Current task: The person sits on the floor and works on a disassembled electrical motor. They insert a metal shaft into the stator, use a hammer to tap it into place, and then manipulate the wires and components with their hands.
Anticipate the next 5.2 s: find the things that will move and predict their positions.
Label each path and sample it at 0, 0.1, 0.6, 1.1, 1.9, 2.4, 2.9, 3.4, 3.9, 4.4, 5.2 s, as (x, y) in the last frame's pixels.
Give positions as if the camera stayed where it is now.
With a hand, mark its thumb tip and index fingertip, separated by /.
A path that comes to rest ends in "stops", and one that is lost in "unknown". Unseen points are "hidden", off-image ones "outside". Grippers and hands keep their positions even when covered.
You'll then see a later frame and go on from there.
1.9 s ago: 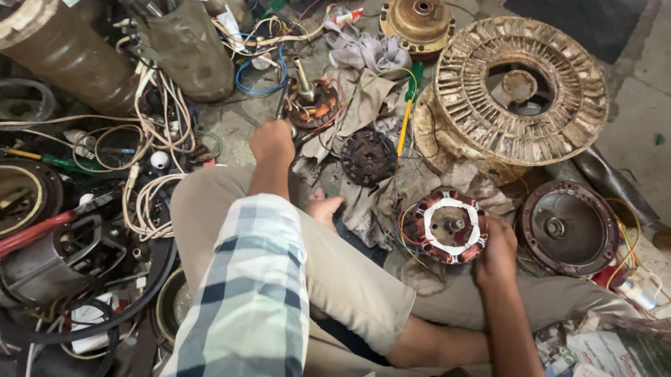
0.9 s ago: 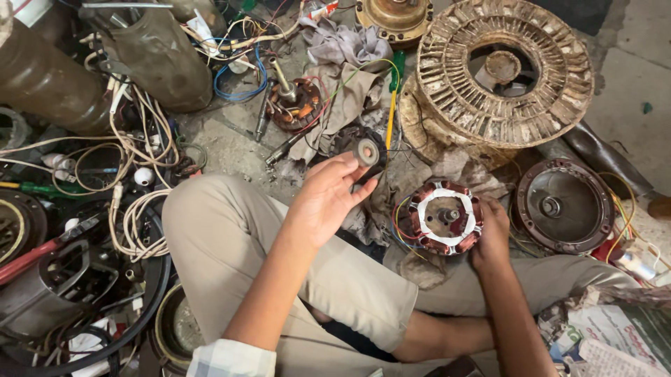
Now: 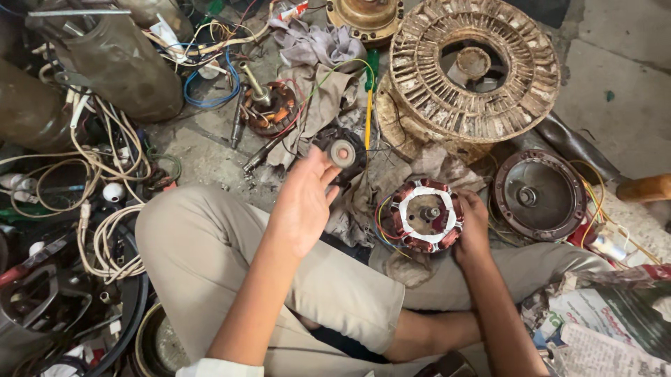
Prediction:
small grey ring: (342, 153) (337, 170) (362, 164) hidden hidden hidden hidden hidden hidden hidden hidden
left hand: (315, 161)/(331, 154) (316, 157)/(335, 154) (360, 182)/(362, 168) (403, 221)/(420, 195) (364, 186)/(372, 182) (367, 187)/(374, 184) (370, 187)/(377, 185) stops
right hand: (458, 197)/(454, 191) (459, 197)/(456, 191) (491, 189)/(488, 182) (617, 173)/(616, 164) unknown

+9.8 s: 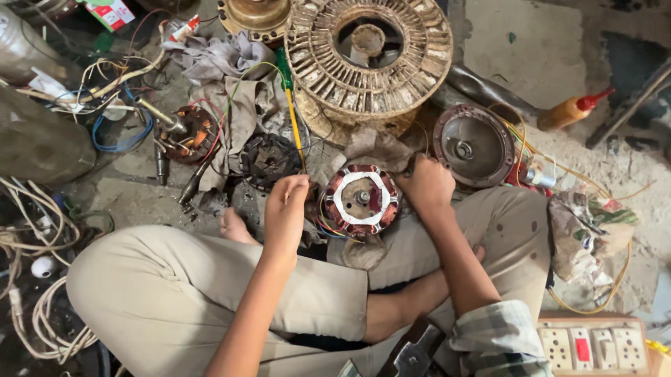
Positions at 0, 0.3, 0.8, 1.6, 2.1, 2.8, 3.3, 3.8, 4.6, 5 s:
metal ball bearing: hidden (433, 169) (383, 178) (362, 199) (362, 198) (353, 202) (349, 202) (360, 202) stops
hammer: (413, 350) (413, 350) (413, 350) (413, 350) (413, 350) (400, 363) (389, 350) (423, 225) (383, 175) (393, 172)
left hand: (302, 184)/(308, 181) (300, 182)/(307, 179) (300, 184)/(308, 183) (304, 186)/(312, 188) (340, 206)/(337, 181) (361, 219)/(348, 188) (361, 218)/(348, 190) (381, 241)/(318, 166) (377, 241)/(314, 170) (376, 238)/(317, 172)
right hand: (399, 175)/(419, 167) (421, 179)/(430, 156) (402, 175)/(397, 172) (365, 217)/(367, 173) (367, 216)/(365, 167) (426, 372)/(439, 335) outside/(417, 358) (432, 267)/(435, 282) (387, 218)/(408, 226) (403, 208)/(422, 201)

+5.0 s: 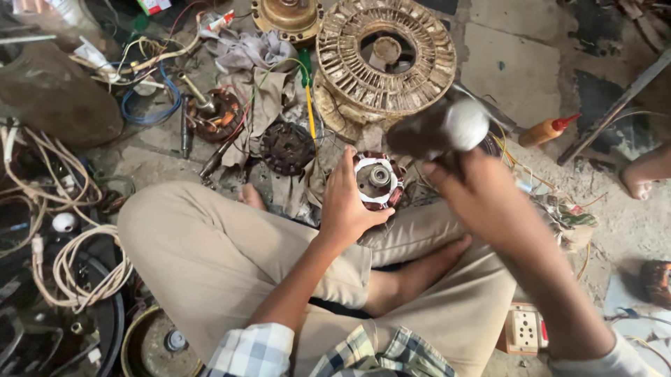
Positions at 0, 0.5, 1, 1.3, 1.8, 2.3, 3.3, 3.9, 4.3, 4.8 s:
motor stator with white insulation and shaft: (374, 180) (374, 181) (374, 179) (374, 178) (379, 179) (375, 180) (375, 177) (367, 170) (372, 167) (357, 164)
metal ball bearing: (380, 176) (379, 176) (378, 176) (376, 176) (380, 177) (376, 179) (377, 174) (368, 168) (367, 162) (346, 156)
hammer: (438, 130) (437, 145) (462, 151) (544, 50) (550, 52) (553, 74) (514, 47) (506, 169) (497, 310) (489, 310)
left hand: (390, 211)/(346, 147) (391, 210)/(349, 149) (390, 209)/(348, 148) (391, 209)/(348, 149) (395, 208)/(351, 150) (392, 210)/(348, 153) (395, 206)/(352, 149) (393, 203)/(347, 143) (395, 197)/(352, 149) (378, 195)/(329, 138)
right hand: (426, 175)/(439, 174) (411, 179)/(423, 162) (427, 185)/(435, 177) (514, 123)/(511, 157) (521, 122)/(514, 160) (509, 149)/(511, 159) (467, 142)/(479, 151) (478, 206)/(479, 217) (482, 332)/(480, 340) (483, 324)/(484, 317)

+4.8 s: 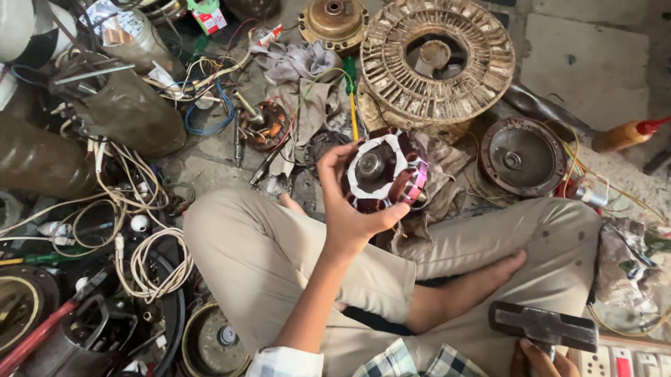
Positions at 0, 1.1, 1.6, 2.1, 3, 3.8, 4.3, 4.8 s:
motor stator with white insulation and shaft: (382, 172) (355, 166) (378, 169) (393, 169) (407, 186) (410, 185) (404, 186) (398, 182)
metal ball bearing: (369, 164) hidden hidden (390, 166) (408, 184) (412, 181) (405, 180) (399, 179)
hammer: (543, 326) (548, 325) (546, 326) (533, 319) (460, 193) (483, 164) (421, 177) (658, 224)
left hand: (402, 205)/(352, 146) (319, 176)/(349, 147) (360, 192)/(357, 146) (417, 198)/(389, 150) (437, 218)/(373, 160) (435, 213)/(377, 159) (431, 213)/(374, 163) (422, 208)/(365, 160)
right hand: (537, 340)/(538, 332) (531, 335)/(534, 326) (532, 344)/(531, 345) (518, 337)/(513, 351) (454, 226)/(460, 221) (441, 195)/(455, 188) (423, 199)/(438, 188) (484, 219)/(487, 198)

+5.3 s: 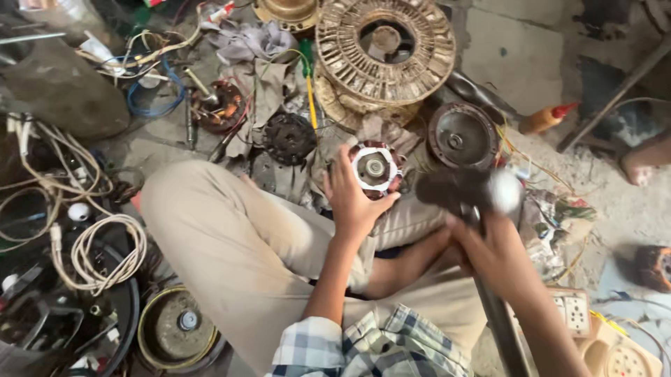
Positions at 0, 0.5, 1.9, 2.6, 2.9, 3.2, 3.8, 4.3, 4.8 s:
motor stator with white insulation and shaft: (374, 169) (379, 170) (315, 114) (334, 132) (339, 145) (354, 150) (355, 165) (346, 167) (346, 165)
hammer: (469, 190) (410, 275) stops
left hand: (400, 196)/(343, 146) (401, 195)/(368, 138) (271, 110)/(319, 98) (280, 134)/(335, 117) (289, 127)/(341, 122) (308, 116)/(380, 138) (311, 133)/(353, 146) (300, 147)/(340, 132) (296, 149)/(337, 136)
right hand: (453, 227)/(454, 228) (467, 317)/(466, 297) (414, 137)/(428, 114) (356, 161)/(382, 135) (374, 155)/(375, 102) (364, 104)/(339, 105) (385, 143)/(371, 139) (392, 137)/(382, 133) (358, 186)/(363, 172)

